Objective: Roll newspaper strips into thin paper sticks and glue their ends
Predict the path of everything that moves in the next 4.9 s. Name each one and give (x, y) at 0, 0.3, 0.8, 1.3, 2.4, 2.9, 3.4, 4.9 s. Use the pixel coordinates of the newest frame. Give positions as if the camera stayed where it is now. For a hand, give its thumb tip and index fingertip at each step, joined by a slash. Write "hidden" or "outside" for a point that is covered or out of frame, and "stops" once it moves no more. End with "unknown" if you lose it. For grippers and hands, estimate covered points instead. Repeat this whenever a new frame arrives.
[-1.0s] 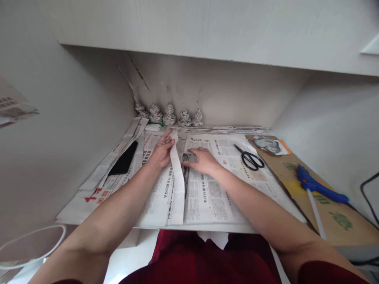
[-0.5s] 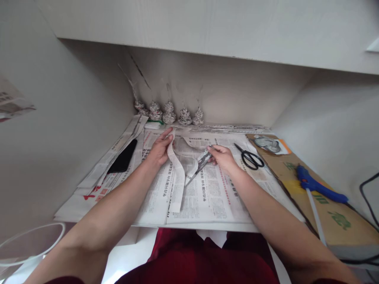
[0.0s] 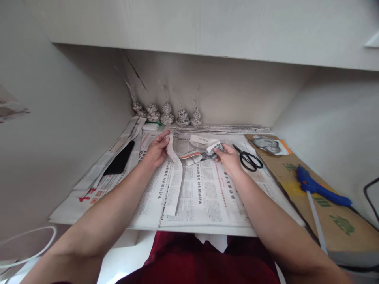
newspaper strip with dark photo and orange patch: (204, 155) (210, 149) (212, 148) (213, 145) (231, 143) (223, 145) (224, 165) (223, 163)
pale newspaper strip: (176, 166) (174, 165) (175, 164) (177, 167) (167, 154) (131, 162) (111, 170) (212, 152)
left hand: (170, 140)/(169, 132) (168, 139)/(166, 130) (170, 140)/(168, 129) (178, 145)/(178, 131) (155, 128)/(153, 119) (124, 132)/(122, 121) (131, 139)/(133, 126) (217, 159)/(207, 139)
right hand: (213, 148)/(215, 146) (222, 145)/(224, 142) (227, 146)/(229, 138) (231, 138)/(233, 140) (252, 139)/(248, 138) (245, 142)/(245, 138) (236, 140)/(235, 138) (224, 144)/(217, 142)

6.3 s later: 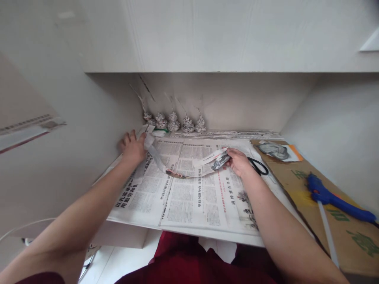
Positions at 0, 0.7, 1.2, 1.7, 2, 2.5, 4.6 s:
newspaper strip with dark photo and orange patch: (204, 170) (197, 160) (200, 171) (200, 188) (196, 189) (197, 187) (183, 210)
left hand: (147, 149)/(144, 133) (160, 132)/(162, 133) (155, 196)/(164, 193) (133, 242)/(143, 232) (140, 133)/(135, 137) unknown
right hand: (225, 149)/(223, 148) (224, 149)/(226, 150) (226, 153)/(225, 145) (223, 154)/(221, 146) (221, 154)/(220, 147) (221, 153)/(220, 148) (215, 156)/(213, 153)

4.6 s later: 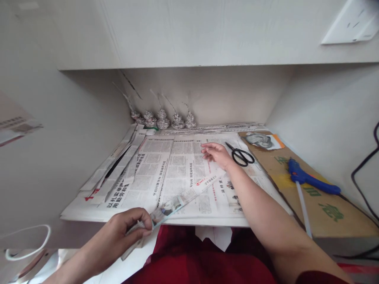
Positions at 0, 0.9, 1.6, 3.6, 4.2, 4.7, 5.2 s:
newspaper strip with dark photo and orange patch: (176, 204) (178, 190) (187, 190) (188, 182) (186, 187) (187, 185) (189, 188)
right hand: (205, 149)/(202, 147) (204, 159)/(205, 158) (202, 159)/(203, 158) (256, 134)/(258, 138) (222, 138)/(221, 142) (201, 152)/(198, 154) (206, 149)/(203, 150)

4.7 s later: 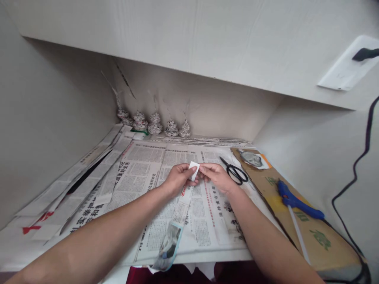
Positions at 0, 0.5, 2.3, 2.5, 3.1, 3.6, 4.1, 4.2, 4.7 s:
newspaper strip with dark photo and orange patch: (182, 207) (186, 211) (180, 217) (180, 216) (179, 211) (176, 213) stops
left hand: (199, 168)/(199, 171) (199, 167)/(205, 173) (131, 283)/(139, 262) (187, 180)/(187, 170) (202, 171)/(201, 176) (203, 173)/(201, 176) (204, 174)/(201, 177) (204, 174)/(201, 178) (207, 176)/(202, 181)
right hand: (201, 168)/(195, 169) (207, 164)/(203, 166) (204, 169)/(203, 173) (205, 168)/(205, 173) (205, 168)/(199, 169) (202, 168)/(198, 169) (202, 168)/(199, 170) (202, 167)/(200, 170) (201, 165)/(206, 172)

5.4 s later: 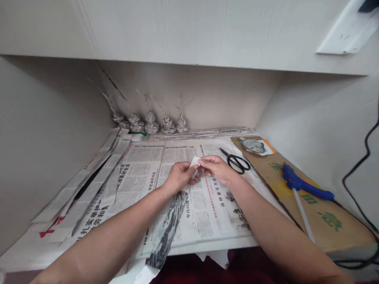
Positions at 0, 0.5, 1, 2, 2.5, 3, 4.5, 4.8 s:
left hand: (200, 166)/(200, 171) (201, 168)/(200, 173) (201, 171)/(201, 174) (201, 169)/(202, 175) (202, 169)/(204, 176) (204, 172)/(205, 179) (208, 174)/(208, 180) (209, 175)/(209, 181)

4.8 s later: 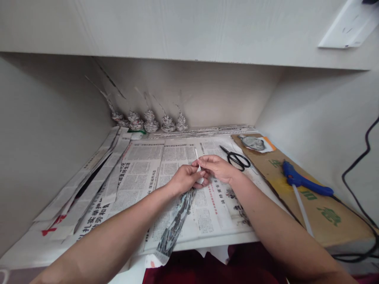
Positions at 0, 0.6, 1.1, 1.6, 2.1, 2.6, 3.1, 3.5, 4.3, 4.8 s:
newspaper strip with dark photo and orange patch: (184, 207) (184, 206) (185, 206) (186, 205) (188, 202) (190, 200) (192, 197) (191, 197) (202, 198) (201, 195)
left hand: (209, 173)/(209, 178) (209, 174)/(209, 181) (209, 173)/(209, 179) (209, 173)/(209, 180) (209, 173)/(209, 181) (209, 174)/(209, 181) (210, 174)/(209, 183) (211, 175)/(210, 184) (216, 186)/(213, 197) (215, 183)/(212, 193)
right hand: (197, 162)/(195, 165) (199, 160)/(201, 164) (199, 160)/(194, 162) (199, 162)/(201, 165) (200, 160)/(198, 164) (200, 161)/(201, 165) (201, 160)/(201, 162) (200, 161)/(202, 165) (223, 138)/(215, 141) (215, 146)/(210, 148)

